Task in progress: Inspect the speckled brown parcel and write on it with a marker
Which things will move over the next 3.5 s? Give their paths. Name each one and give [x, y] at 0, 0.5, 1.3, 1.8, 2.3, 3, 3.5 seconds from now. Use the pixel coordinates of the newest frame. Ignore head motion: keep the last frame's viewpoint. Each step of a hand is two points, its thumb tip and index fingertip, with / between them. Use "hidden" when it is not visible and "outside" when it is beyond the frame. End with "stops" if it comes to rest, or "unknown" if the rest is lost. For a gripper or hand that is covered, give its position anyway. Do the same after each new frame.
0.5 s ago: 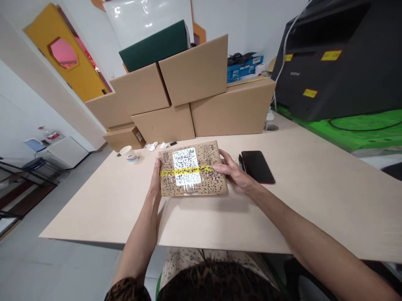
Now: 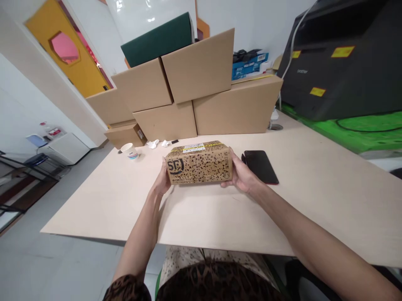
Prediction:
speckled brown parcel with yellow tape: [199, 164] [198, 159] [196, 159] [198, 167] [207, 166] [208, 170] [203, 165]
left hand: [165, 156]/[178, 155] [165, 158]/[172, 151] [150, 155]/[164, 148] [167, 163]/[170, 150] unknown
right hand: [226, 147]/[213, 154] [227, 148]/[217, 147] [216, 178]/[222, 141] [230, 155]/[225, 145] [227, 156]/[224, 145] [227, 158]/[224, 145] [224, 173]/[229, 138]

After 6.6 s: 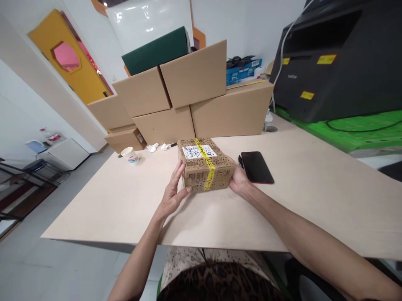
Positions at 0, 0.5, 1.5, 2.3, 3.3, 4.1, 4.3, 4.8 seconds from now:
speckled brown parcel with yellow tape: [205, 165] [202, 166] [203, 151] [197, 165] [192, 164] [183, 164] [186, 164] [189, 167]
left hand: [190, 189]/[185, 165] [185, 176]/[184, 163] [187, 188]/[174, 163] [185, 182]/[167, 161] [174, 176]/[175, 167] [169, 182]/[169, 165] [170, 180]/[169, 164] [159, 171]/[167, 167]
right hand: [222, 158]/[219, 155] [216, 161]/[214, 153] [217, 165]/[219, 152] [220, 159]/[218, 158] [219, 169]/[216, 155] [207, 192]/[209, 156] [205, 189]/[211, 156] [204, 188]/[207, 159]

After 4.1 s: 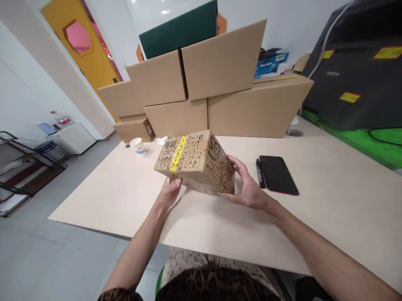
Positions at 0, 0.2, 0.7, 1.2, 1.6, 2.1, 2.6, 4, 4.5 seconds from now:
speckled brown parcel with yellow tape: [196, 161] [200, 162] [203, 165] [193, 163] [198, 161] [211, 154] [215, 155] [211, 166] [211, 165]
black marker pen: [259, 173] [259, 173] [259, 173] [259, 173] [259, 173] [259, 173] [259, 173] [247, 177] [250, 162]
left hand: [180, 180]/[180, 161] [182, 178]/[181, 160] [169, 166]/[178, 163] [168, 164]/[178, 162] [187, 177]/[168, 154] [207, 188]/[192, 154] [200, 162]/[187, 144] [194, 183]/[173, 147] [195, 182]/[174, 148]
right hand: [221, 195]/[226, 155] [219, 191]/[231, 156] [218, 190]/[229, 160] [223, 180]/[224, 156] [224, 174]/[223, 161] [232, 169]/[226, 165] [222, 179]/[217, 171] [256, 179]/[239, 176] [249, 166]/[249, 166]

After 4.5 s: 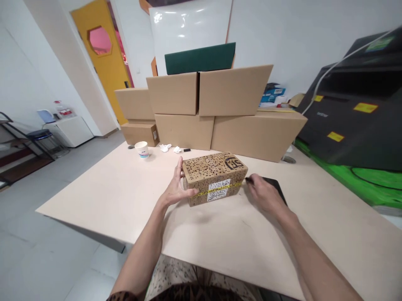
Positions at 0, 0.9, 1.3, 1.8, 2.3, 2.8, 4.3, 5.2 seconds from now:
black marker pen: [249, 181] [233, 155] [216, 155] [212, 155] [209, 160] [205, 158] [214, 158] [227, 159]
right hand: [248, 183]/[248, 184] [212, 161]/[219, 164] [197, 168]/[206, 172] [194, 167]/[204, 171] [191, 170]/[199, 174] [189, 170]/[197, 174] [196, 166]/[206, 172] [205, 166]/[212, 173]

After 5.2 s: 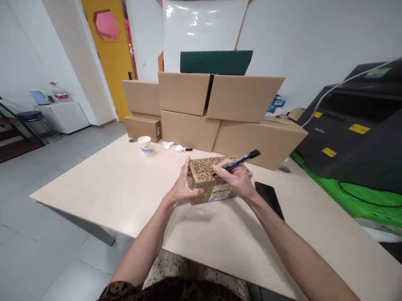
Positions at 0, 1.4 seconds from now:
black marker pen: [239, 162] [270, 187]
right hand: [214, 167]/[219, 174] [254, 177]/[252, 176]

